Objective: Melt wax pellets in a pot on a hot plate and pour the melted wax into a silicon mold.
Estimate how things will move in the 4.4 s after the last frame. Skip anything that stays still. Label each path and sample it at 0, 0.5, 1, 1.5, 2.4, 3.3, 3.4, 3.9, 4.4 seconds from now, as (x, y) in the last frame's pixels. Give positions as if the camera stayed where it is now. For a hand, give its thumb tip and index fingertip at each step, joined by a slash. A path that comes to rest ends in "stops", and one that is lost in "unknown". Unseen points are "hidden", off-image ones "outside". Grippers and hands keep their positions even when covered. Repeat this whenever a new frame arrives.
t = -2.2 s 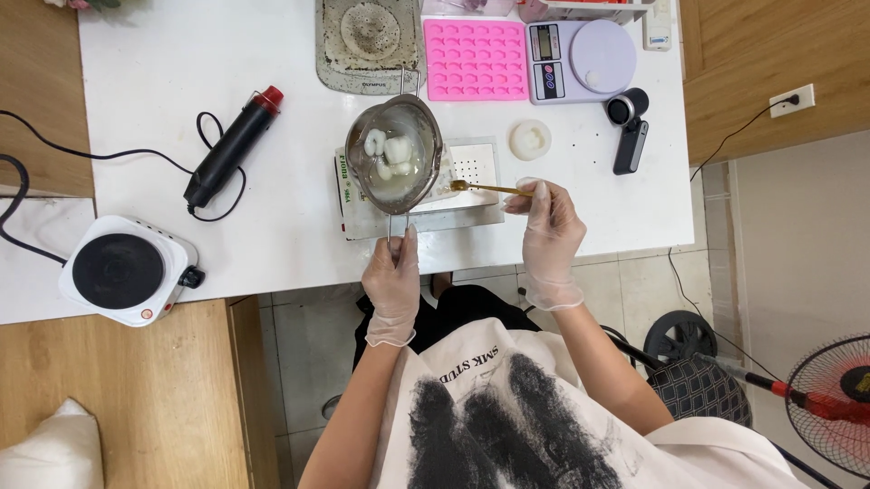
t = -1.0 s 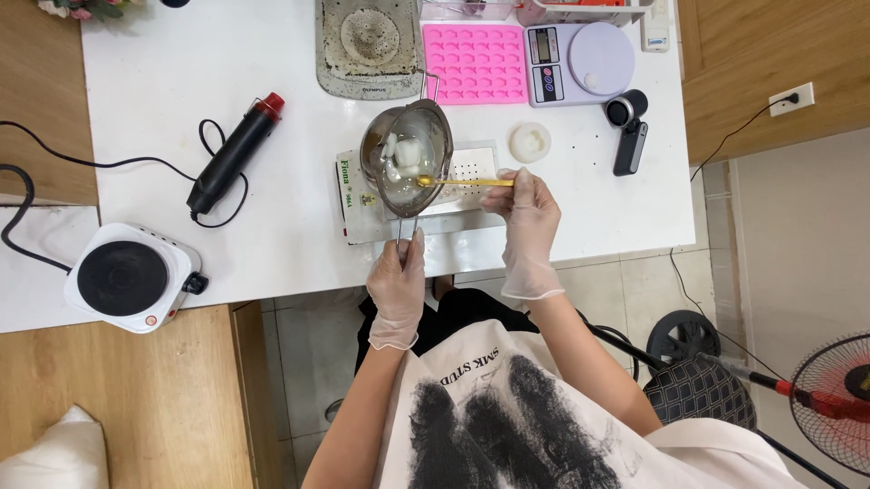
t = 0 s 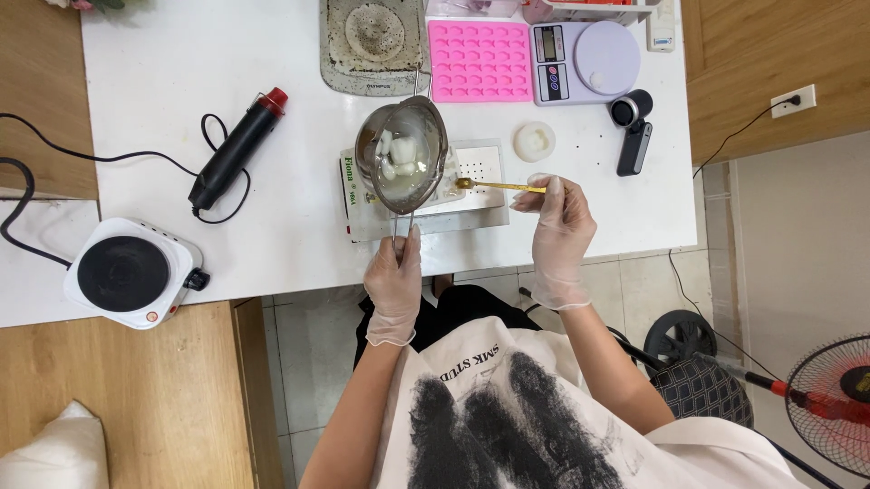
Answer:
small gold spoon: (503, 186) (487, 189) (499, 185) (462, 176) (494, 179) (493, 189) (494, 185) (455, 181) (488, 178)
right hand: (554, 182)/(537, 184) (532, 186)/(518, 187) (539, 184)/(529, 184) (514, 167)/(496, 171) (550, 166)/(528, 174) (520, 194)/(516, 192) (536, 186)/(526, 185) (507, 175)/(489, 179) (545, 169)/(522, 176)

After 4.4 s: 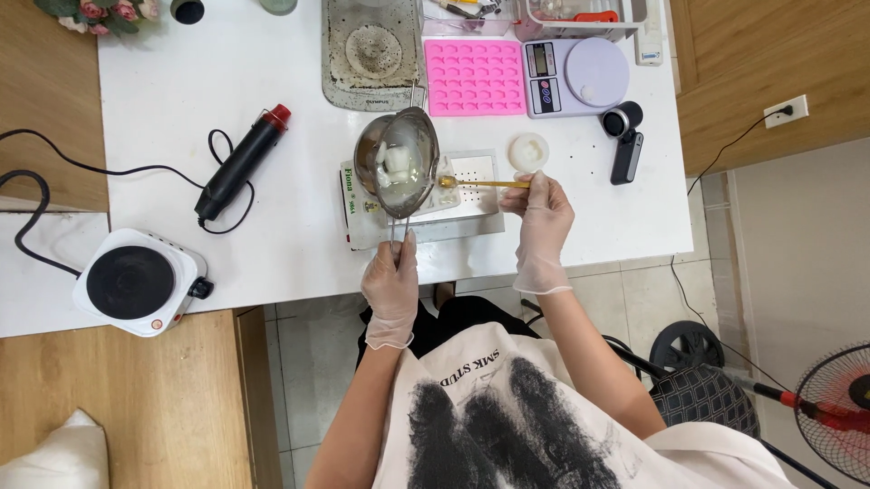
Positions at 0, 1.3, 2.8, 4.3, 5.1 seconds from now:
small gold spoon: (487, 183) (490, 182) (444, 185) (486, 173) (445, 182)
right hand: (542, 173)/(520, 180) (528, 179)/(518, 179) (492, 170)/(473, 181) (528, 171)/(518, 172) (505, 178)/(484, 181)

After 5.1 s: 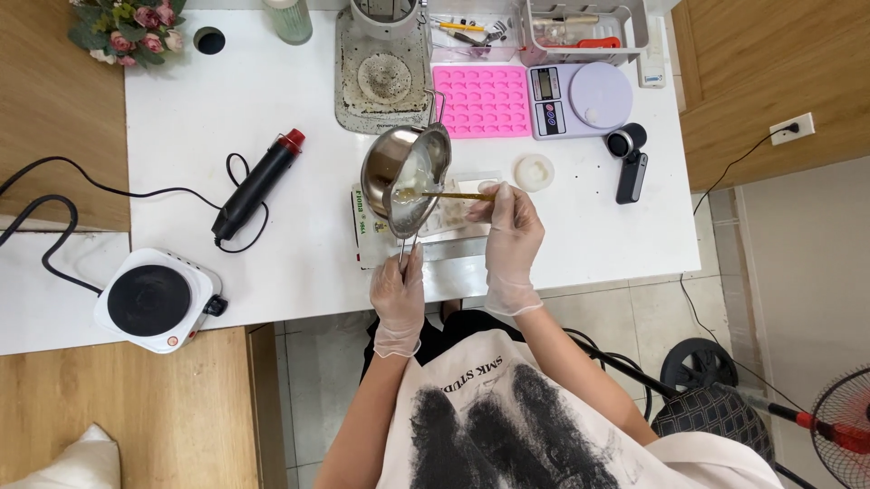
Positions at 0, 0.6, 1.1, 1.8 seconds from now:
small gold spoon: (447, 194) (454, 194) (493, 182) (490, 185)
right hand: (505, 189)/(485, 193) (512, 181)/(491, 189) (547, 173)/(527, 181) (533, 178)/(517, 183)

